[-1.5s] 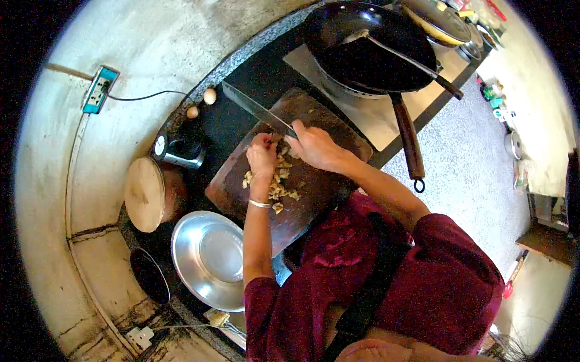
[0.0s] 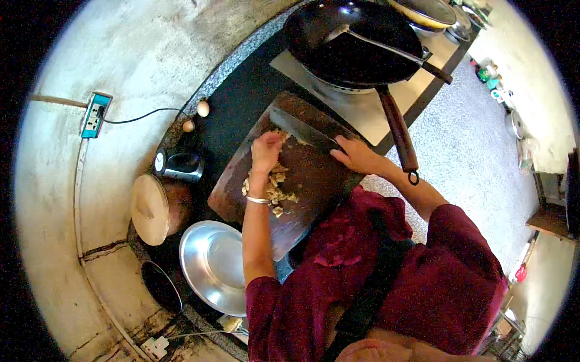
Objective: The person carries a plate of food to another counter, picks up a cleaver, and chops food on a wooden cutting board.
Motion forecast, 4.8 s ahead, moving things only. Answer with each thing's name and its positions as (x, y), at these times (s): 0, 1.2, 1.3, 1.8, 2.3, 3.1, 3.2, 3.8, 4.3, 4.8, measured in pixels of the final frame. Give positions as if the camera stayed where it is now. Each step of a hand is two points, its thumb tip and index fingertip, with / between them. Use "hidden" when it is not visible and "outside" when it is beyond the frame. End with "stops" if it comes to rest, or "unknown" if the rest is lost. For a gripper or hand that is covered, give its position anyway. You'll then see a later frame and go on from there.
steel cleaver: (304, 130) (292, 136) (289, 140) (255, 135) (274, 143) (281, 135) (275, 138) (268, 138) (263, 149) (270, 141)
yellowish-brown food pieces: (275, 184) (266, 186) (268, 185) (266, 187) (265, 189) (266, 188) (266, 187) (266, 188) (267, 189) (271, 190)
left hand: (278, 142)/(277, 136) (287, 160)/(276, 146) (286, 163)/(275, 150) (277, 163)/(274, 158) (278, 164)/(274, 160) (281, 160)/(278, 156) (281, 158)/(278, 155) (279, 160)/(276, 156) (277, 161)/(275, 159) (273, 163)/(268, 157)
right hand: (334, 154)/(338, 144) (323, 160)/(328, 149) (322, 163)/(327, 152) (296, 161)/(301, 149) (306, 160)/(312, 148) (310, 159)/(315, 149) (308, 161)/(313, 150) (299, 159)/(305, 147) (293, 168)/(300, 157) (299, 166)/(305, 153)

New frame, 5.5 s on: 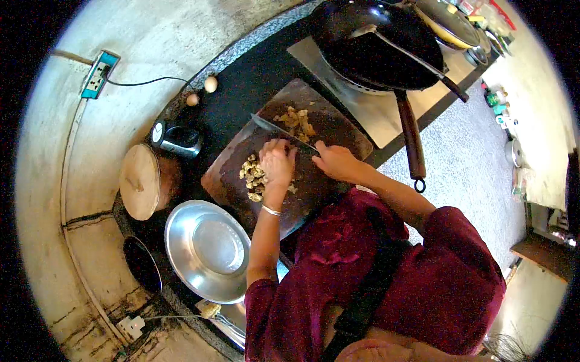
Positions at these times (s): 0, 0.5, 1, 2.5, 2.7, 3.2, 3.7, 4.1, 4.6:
steel cleaver: (284, 134) (277, 111) (295, 125) (275, 127) (268, 127) (277, 139) (279, 141) (271, 142) (282, 133)
left hand: (294, 150)/(285, 142) (280, 154)/(275, 145) (285, 158)/(278, 145) (284, 157)/(281, 151) (283, 159)/(280, 155) (283, 159)/(280, 157) (281, 163)/(277, 157) (284, 168)/(278, 159) (282, 167)/(273, 156)
right hand: (313, 159)/(320, 150) (304, 139)/(310, 128) (321, 149)/(327, 141) (306, 154)/(312, 144) (302, 157)/(310, 145) (306, 160)/(313, 149) (309, 166)/(316, 155) (303, 167)/(309, 155) (311, 158)/(316, 145)

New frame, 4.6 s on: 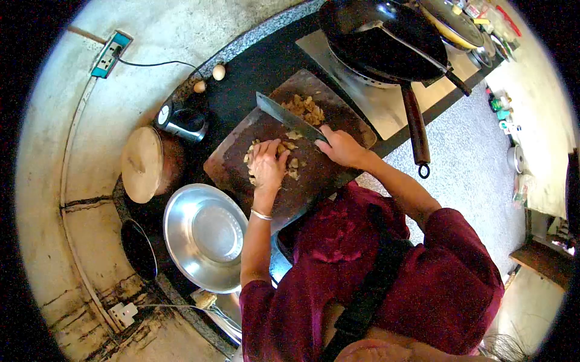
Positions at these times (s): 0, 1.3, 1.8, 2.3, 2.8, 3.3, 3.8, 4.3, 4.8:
steel cleaver: (288, 119) (271, 130) (282, 121) (268, 114) (278, 124) (279, 131) (275, 110) (292, 131) (290, 122)
left hand: (286, 152)/(278, 141) (286, 146)/(283, 143) (290, 144)/(284, 138) (293, 144)/(290, 138) (289, 146)/(286, 144) (287, 147)/(286, 145) (289, 148)/(288, 145) (289, 160)/(273, 138) (289, 153)/(277, 132)
right hand: (316, 143)/(321, 132) (303, 156)/(311, 146) (311, 144)/(318, 133) (295, 136)/(301, 128) (308, 151)/(316, 140) (310, 155)/(315, 144) (300, 138)/(308, 127) (322, 156)/(328, 145) (319, 150)/(325, 140)

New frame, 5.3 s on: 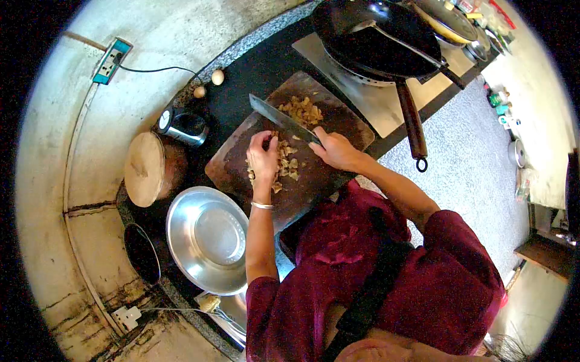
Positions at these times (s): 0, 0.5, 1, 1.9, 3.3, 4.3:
steel cleaver: (282, 119) (276, 121) (269, 126) (265, 120) (268, 103) (291, 120)
left hand: (275, 137)/(268, 132) (277, 136)/(275, 133) (276, 136)/(275, 135) (281, 137)/(279, 134) (283, 139)/(278, 135) (287, 155)/(279, 139)
right hand: (311, 145)/(317, 135) (305, 147)/(311, 135) (298, 148)/(306, 139) (297, 144)/(303, 136) (293, 128)/(299, 120) (320, 144)/(326, 133)

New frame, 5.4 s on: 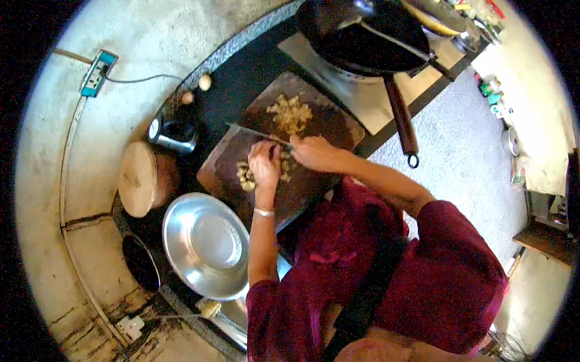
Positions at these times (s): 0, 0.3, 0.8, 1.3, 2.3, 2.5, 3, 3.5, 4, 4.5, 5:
steel cleaver: (260, 134) (278, 138) (272, 124) (264, 136) (280, 136) (282, 122) (268, 125) (269, 134) (283, 123) (260, 126) (283, 119)
left hand: (277, 149)/(274, 147) (276, 147)/(272, 144) (274, 147)/(273, 143) (278, 148)/(273, 145) (286, 159)/(276, 145) (284, 152)/(276, 142) (282, 152)/(275, 147) (285, 149)/(279, 145) (287, 148)/(278, 139) (281, 153)/(275, 148) (285, 143)/(276, 136)
right hand: (297, 154)/(300, 146) (310, 158)/(315, 147) (303, 146)/(309, 134) (300, 155)/(304, 143) (313, 159)/(318, 148) (312, 148)/(318, 136) (304, 154)/(309, 141) (301, 155)/(306, 144) (314, 148)/(320, 137) (295, 154)/(301, 141) (311, 143)/(318, 132)

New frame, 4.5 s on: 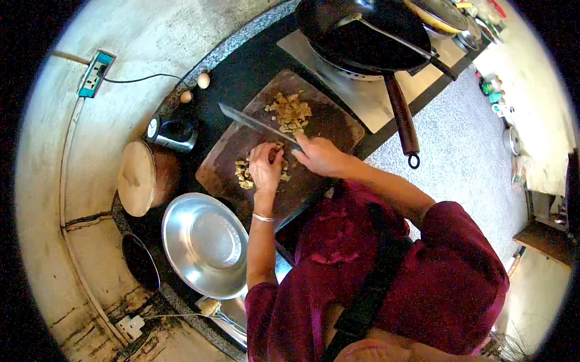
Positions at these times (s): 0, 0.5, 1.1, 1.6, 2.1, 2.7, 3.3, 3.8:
steel cleaver: (258, 125) (282, 118) (254, 118) (269, 129) (273, 116) (259, 115) (265, 128) (266, 122)
left hand: (280, 152)/(274, 147) (284, 142)/(275, 135) (281, 146)/(273, 139) (284, 144)/(276, 136) (281, 145)/(274, 137) stops
right hand: (294, 153)/(300, 140) (311, 142)/(318, 131) (297, 147)/(303, 134) (305, 150)/(309, 137) (309, 141)/(313, 128) (295, 141)/(301, 129) (299, 149)/(304, 138) (300, 144)/(306, 131)

